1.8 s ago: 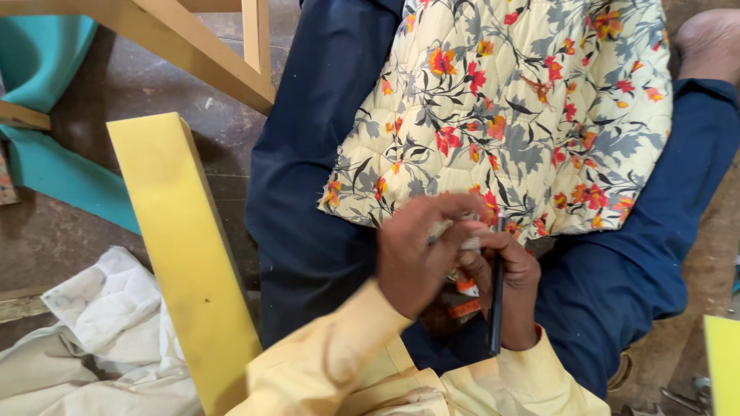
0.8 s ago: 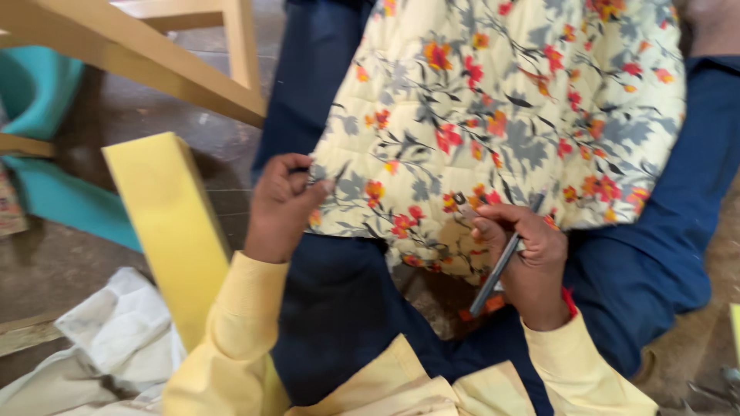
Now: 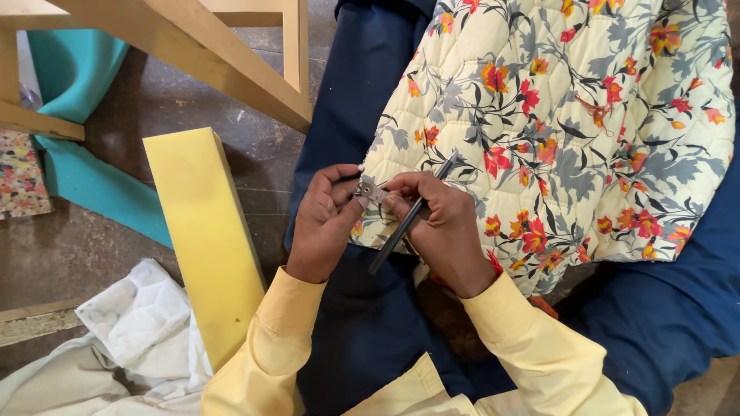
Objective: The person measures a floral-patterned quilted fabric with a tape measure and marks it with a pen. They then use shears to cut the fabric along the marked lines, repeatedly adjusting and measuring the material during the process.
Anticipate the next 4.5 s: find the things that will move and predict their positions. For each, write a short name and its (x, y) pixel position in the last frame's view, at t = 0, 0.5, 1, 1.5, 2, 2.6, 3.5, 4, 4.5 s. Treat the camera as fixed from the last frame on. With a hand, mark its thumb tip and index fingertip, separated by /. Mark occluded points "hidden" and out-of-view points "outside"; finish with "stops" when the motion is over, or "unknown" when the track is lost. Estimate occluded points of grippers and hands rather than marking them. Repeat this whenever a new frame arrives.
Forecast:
white and orange tape measure: (376, 196) (383, 202) (380, 196) (410, 200) stops
black pen: (413, 214) (411, 209) (407, 209) (482, 229) (488, 223) (489, 223) (514, 238) (514, 248) (509, 246)
left hand: (364, 198)/(355, 170) (370, 202)/(360, 173) (368, 191)/(360, 174) (356, 185)/(343, 167) stops
right hand: (385, 199)/(387, 186) (391, 196)/(394, 185) (386, 194)/(390, 184) (455, 212)/(463, 204) (455, 212)/(471, 201) (456, 214)/(478, 198) (514, 218)/(474, 205) (483, 222)/(469, 213) (478, 217)/(464, 213)

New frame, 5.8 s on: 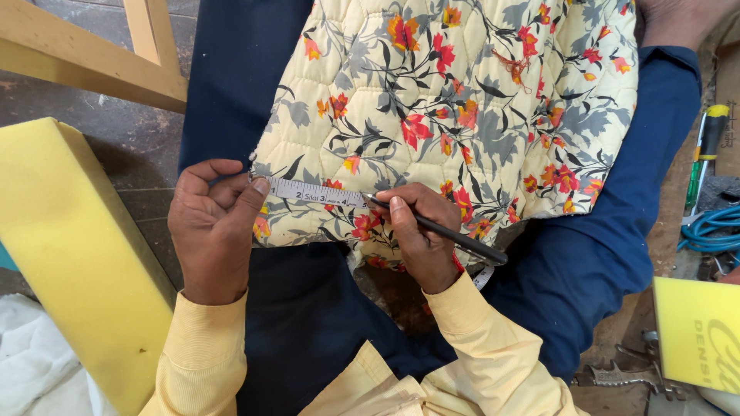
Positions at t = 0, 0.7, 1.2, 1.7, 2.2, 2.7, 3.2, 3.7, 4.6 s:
floral quilted fabric: (457, 118) (457, 128) (459, 126) (461, 126) (463, 150) (473, 142) (467, 134) (446, 123) (447, 139)
white and orange tape measure: (321, 195) (323, 195) (327, 197) (331, 208) (451, 308) (437, 301) stops
black pen: (435, 228) (439, 228) (433, 234) (432, 256) (488, 367) (509, 354) (424, 200) (525, 235) (545, 197)
left hand: (260, 184)/(237, 167) (263, 184)/(238, 166) (263, 189)/(248, 176) (267, 189)/(252, 172) (272, 197)/(252, 176) (373, 251)/(355, 221) (368, 199)/(341, 169) (378, 204)/(355, 169) (394, 196)/(369, 158)
right hand: (397, 198)/(384, 197) (403, 200)/(389, 198) (394, 217)/(410, 189) (390, 243)/(401, 230) (448, 357)/(450, 344) (467, 331)/(472, 314) (384, 213)/(393, 175) (496, 214)/(532, 191) (525, 244)/(530, 210)

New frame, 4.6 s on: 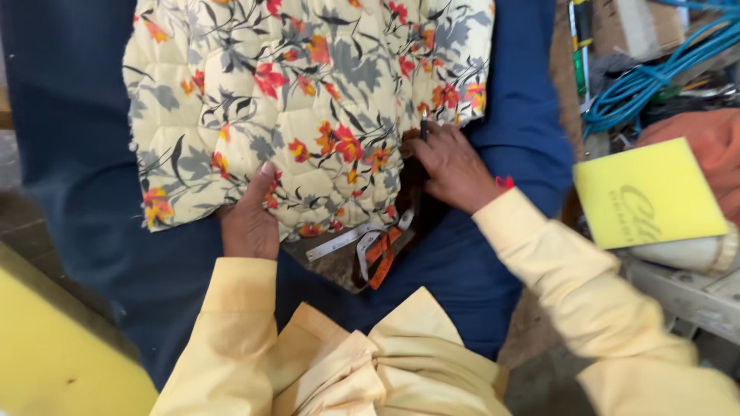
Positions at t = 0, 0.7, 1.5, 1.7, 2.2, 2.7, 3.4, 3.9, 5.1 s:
floral quilted fabric: (306, 98) (323, 130) (330, 132) (328, 135) (331, 90) (327, 68) (331, 80) (327, 80) (341, 107)
black pen: (423, 129) (430, 112) (420, 123) (426, 171) (394, 141) (411, 126) (294, 247) (218, 228) (245, 236)
left hand: (269, 168)/(238, 139) (263, 172)/(239, 152) (269, 179)/(246, 159) (268, 177)/(245, 160) (278, 173)/(255, 150) (287, 166)/(284, 141) (229, 184)/(233, 162) (257, 192)/(262, 170) (284, 196)/(292, 200)
right hand: (423, 179)/(412, 145) (422, 145)/(412, 136) (420, 153)/(410, 146) (423, 160)/(417, 146) (365, 150)/(382, 107) (380, 138)/(402, 89) (295, 264)/(307, 232) (257, 272)/(270, 227) (539, 269)/(541, 263)

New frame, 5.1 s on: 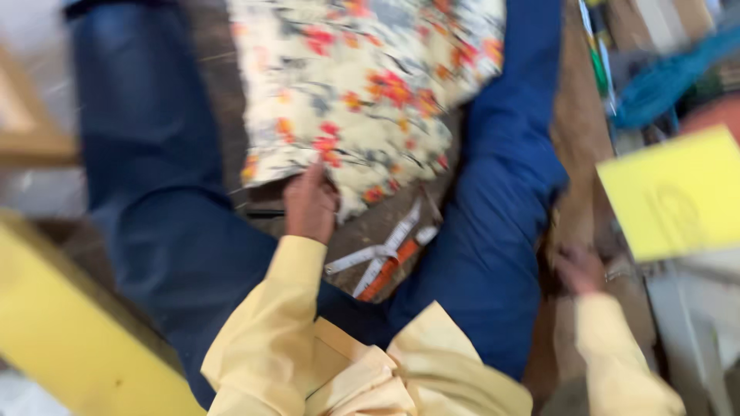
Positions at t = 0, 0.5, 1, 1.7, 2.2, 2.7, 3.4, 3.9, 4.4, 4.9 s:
floral quilted fabric: (358, 79) (358, 67) (355, 69) (354, 59) (354, 46) (351, 47) (351, 49) (352, 50) (351, 47) (345, 48)
brass-handled shears: (555, 237) (488, 249) (372, 261) (359, 239) (356, 228) stops
left hand: (311, 160)/(318, 165) (301, 159)/(316, 163) (297, 159)/(317, 159) (306, 159)/(312, 157) (306, 159)/(312, 158) (304, 160)/(312, 158) (304, 161)/(312, 157) (306, 161)/(314, 158) (302, 162)/(309, 155) (299, 125)/(293, 108)
right hand: (554, 246)/(555, 241) (493, 316)/(461, 306) (382, 302)/(383, 317) (351, 275)/(364, 287) (352, 269)/(364, 278) (351, 265)/(368, 274) (353, 265)/(368, 274) (350, 267)/(366, 274) stops

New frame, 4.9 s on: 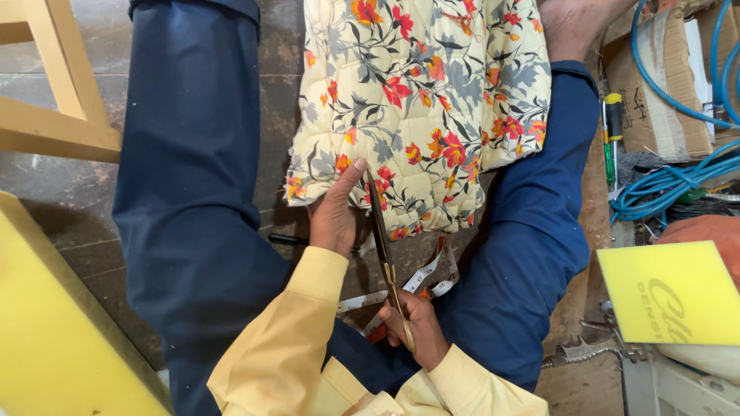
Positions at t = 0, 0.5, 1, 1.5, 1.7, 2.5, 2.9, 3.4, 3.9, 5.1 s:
brass-handled shears: (387, 270) (388, 271) (388, 269) (388, 273) (387, 269) (388, 265) (387, 263) (386, 265) (388, 264) (548, 346)
left hand: (363, 168)/(354, 149) (361, 169)/(350, 148) (359, 172)/(351, 152) (358, 174)/(344, 150) (358, 173)/(346, 152) (358, 173)/(342, 149) (355, 173)/(338, 147) (354, 174)/(341, 149) (355, 172)/(341, 149) (319, 163)/(332, 146)
right hand: (383, 308)/(387, 323) (382, 309)/(388, 321) (379, 308)/(386, 316) (383, 316)/(389, 325) (379, 309)/(387, 318) (370, 303)/(385, 310) (373, 300)/(378, 303) (373, 302)/(380, 304) (371, 302)/(380, 304) (569, 289)/(577, 281)

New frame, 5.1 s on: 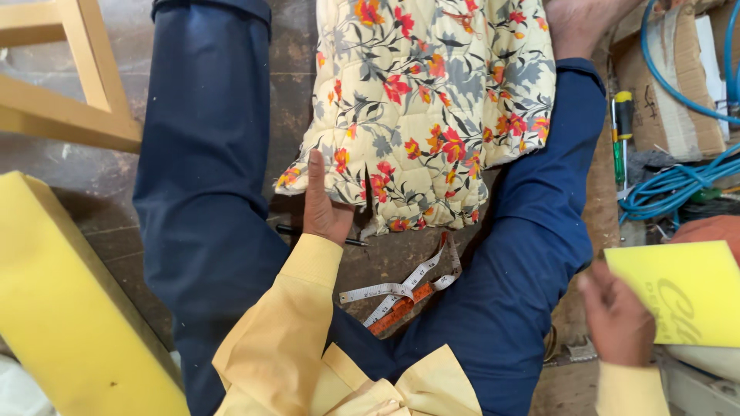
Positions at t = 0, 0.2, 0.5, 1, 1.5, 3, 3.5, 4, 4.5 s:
floral quilted fabric: (421, 106) (427, 102) (425, 108) (425, 110) (425, 108) (415, 106) (415, 103) (407, 99) (403, 101)
brass-handled shears: (550, 342) hidden hidden hidden hidden hidden (628, 313) (476, 241) (474, 227)
left hand: (324, 156)/(337, 140) (350, 156)/(339, 138) (353, 167)/(339, 142) (352, 171)/(338, 149) (353, 171)/(337, 150) (318, 182)/(322, 166) (356, 184)/(348, 171) (353, 184)/(345, 170) (351, 185)/(341, 171)
right hand: (573, 286)/(582, 278) (415, 231)/(449, 189) (395, 174)/(381, 142) (394, 186)/(379, 168) (385, 186)/(377, 166) (540, 325)/(546, 314) (603, 355)/(572, 346) (506, 279)/(507, 284) (505, 261)/(511, 266)

